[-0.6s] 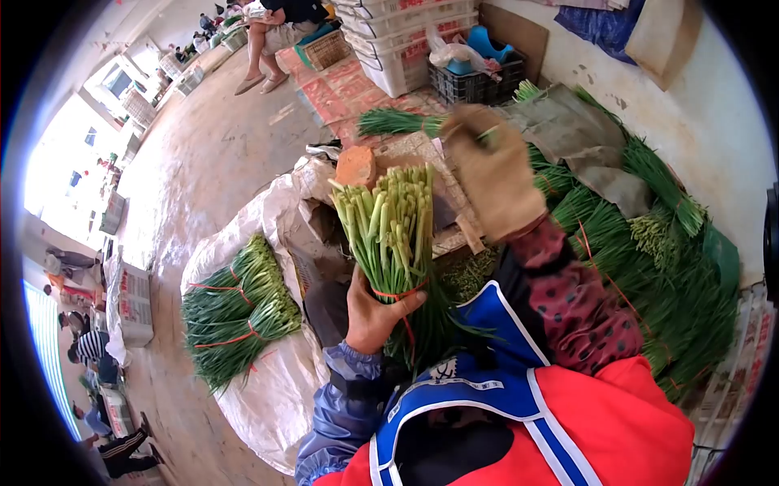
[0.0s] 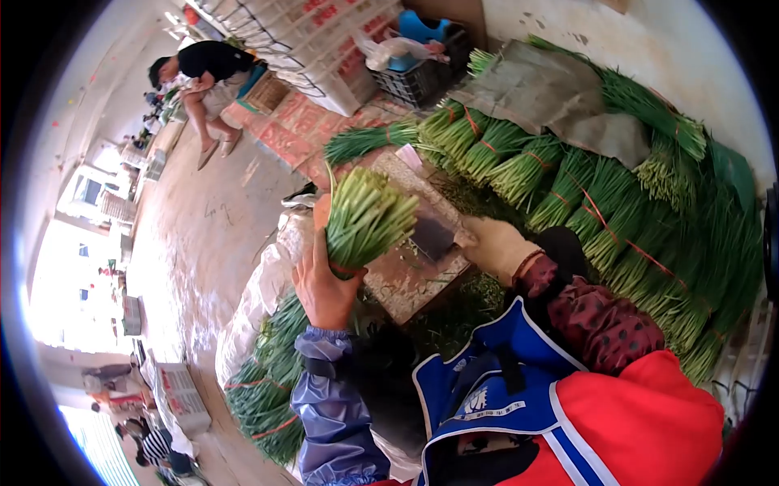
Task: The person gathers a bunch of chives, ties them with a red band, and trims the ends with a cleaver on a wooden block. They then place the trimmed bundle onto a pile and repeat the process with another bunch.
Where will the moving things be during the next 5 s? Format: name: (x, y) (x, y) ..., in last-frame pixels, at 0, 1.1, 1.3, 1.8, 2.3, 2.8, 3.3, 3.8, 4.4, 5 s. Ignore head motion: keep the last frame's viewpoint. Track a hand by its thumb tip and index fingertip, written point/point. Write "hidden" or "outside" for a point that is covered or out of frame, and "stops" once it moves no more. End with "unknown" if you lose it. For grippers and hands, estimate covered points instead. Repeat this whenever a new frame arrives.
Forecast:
chive bundle tied with red band: (357, 237) (382, 267) (381, 272) (378, 273) (377, 272) (385, 271) (388, 267) (398, 250) (417, 290) (414, 304)
cleaver with wooden handle: (431, 237) (423, 202) (430, 193) (427, 215) (395, 198) (416, 198) (414, 190) (347, 311) stops
left hand: (361, 268)/(318, 225) (423, 254)/(399, 224) (422, 251)/(398, 219) (422, 249)/(401, 230) (419, 251)/(398, 226) (411, 279)/(375, 236) (411, 271)/(382, 238) (405, 234)/(355, 216) (449, 328)/(389, 274) (439, 335)/(379, 302)
right hand: (467, 249)/(464, 223) (453, 230)/(453, 219) (460, 226)/(460, 211) (461, 250)/(459, 235) (423, 229)/(423, 221) (420, 237)/(424, 226) (427, 236)/(429, 222) (442, 293)/(433, 235) (497, 294)/(486, 260) (397, 217)/(399, 211)

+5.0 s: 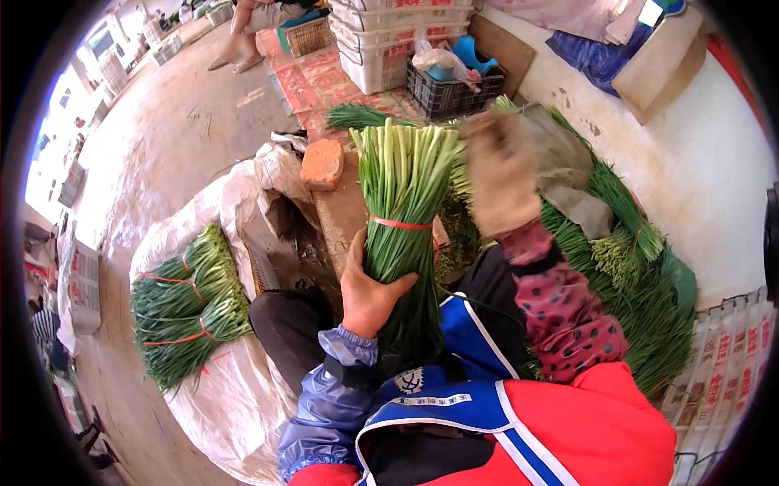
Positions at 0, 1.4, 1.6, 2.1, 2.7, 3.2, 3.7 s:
chive bundle tied with red band: (400, 237) (394, 240) (399, 244) (406, 254) (376, 237) (327, 243) (364, 267)
left hand: (413, 273)/(367, 224) (405, 278)/(362, 233) (406, 280)/(369, 235) (409, 289)/(378, 242) (390, 278)/(364, 231) (332, 254)/(320, 221) (373, 283)/(354, 236)
right hand: (454, 139)/(458, 136) (420, 254)/(412, 245) (405, 202)/(395, 188) (401, 192)/(388, 168) (448, 235)/(436, 167) (379, 318)/(381, 248) (371, 237)/(361, 213)

